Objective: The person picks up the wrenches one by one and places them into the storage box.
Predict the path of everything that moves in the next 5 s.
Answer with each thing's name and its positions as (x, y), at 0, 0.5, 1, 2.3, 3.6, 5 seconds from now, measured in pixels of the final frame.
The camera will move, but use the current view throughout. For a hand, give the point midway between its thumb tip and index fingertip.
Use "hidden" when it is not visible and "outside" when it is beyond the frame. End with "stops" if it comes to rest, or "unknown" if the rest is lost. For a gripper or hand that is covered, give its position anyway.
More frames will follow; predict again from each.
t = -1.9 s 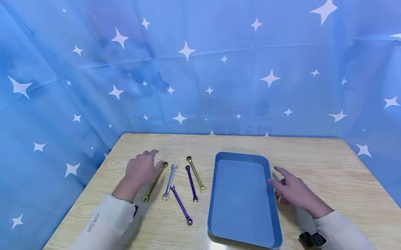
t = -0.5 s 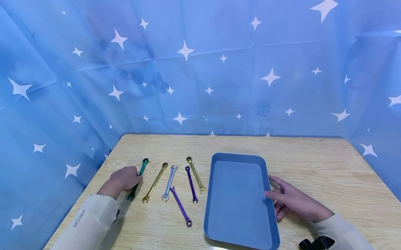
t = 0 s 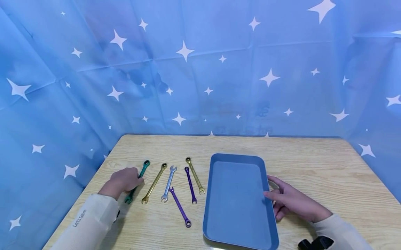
green ratchet wrench: (138, 182) (138, 182) (136, 181) (144, 178) (204, 178) (237, 193)
left hand: (142, 183) (143, 182) (142, 182) (148, 178) (209, 180) (242, 195)

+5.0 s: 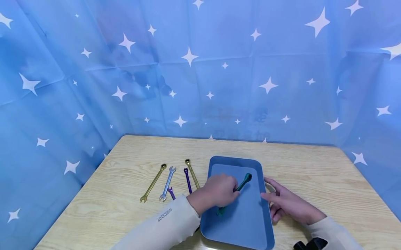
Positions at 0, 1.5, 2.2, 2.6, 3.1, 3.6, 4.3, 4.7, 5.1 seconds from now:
green ratchet wrench: (235, 193) (239, 203) (246, 209) (253, 212) stops
left hand: (240, 195) (242, 203) (249, 208) (255, 211) (256, 211) (250, 199) (218, 182) (201, 176) (181, 173)

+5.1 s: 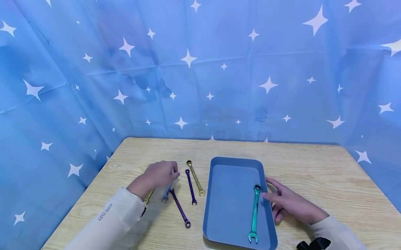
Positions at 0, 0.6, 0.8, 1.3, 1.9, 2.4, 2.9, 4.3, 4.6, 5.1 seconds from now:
gold ratchet wrench: (154, 189) (155, 185) (155, 184) (155, 184) (154, 184) (154, 184) (153, 183) (174, 174) (180, 175) (194, 175)
left hand: (183, 174) (163, 178) (162, 180) (162, 181) (164, 181) (162, 182) (161, 182) (183, 172) (190, 172) (204, 172)

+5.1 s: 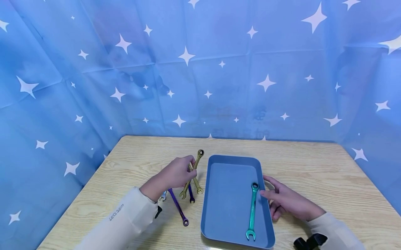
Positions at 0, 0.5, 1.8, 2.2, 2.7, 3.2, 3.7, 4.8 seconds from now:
gold ratchet wrench: (192, 174) (210, 174) (238, 196) (240, 200) (243, 202) (245, 205) (249, 207) (248, 207)
left hand: (202, 171) (219, 173) (244, 194) (246, 199) (249, 200) (251, 205) (252, 208) (231, 188)

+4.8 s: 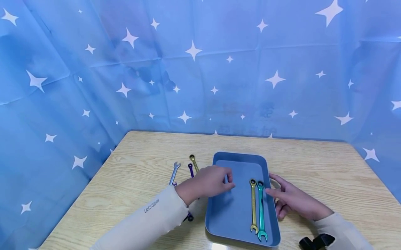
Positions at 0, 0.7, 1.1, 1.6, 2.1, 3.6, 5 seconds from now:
silver open-end wrench: (172, 178) (172, 178) (172, 178) (173, 179) (173, 179) (172, 178) (193, 174)
left hand: (237, 186) (209, 177) (192, 174) (178, 176) (177, 178) (175, 179) (200, 171)

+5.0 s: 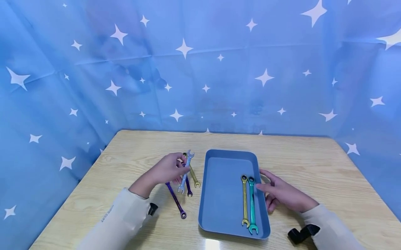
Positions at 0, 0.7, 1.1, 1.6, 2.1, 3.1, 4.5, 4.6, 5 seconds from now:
silver open-end wrench: (186, 172) (213, 176) (224, 182) (230, 188) (230, 190) (231, 195) (235, 199) stops
left hand: (193, 169) (221, 171) (231, 176) (237, 182) (236, 186) (239, 191) (242, 194) stops

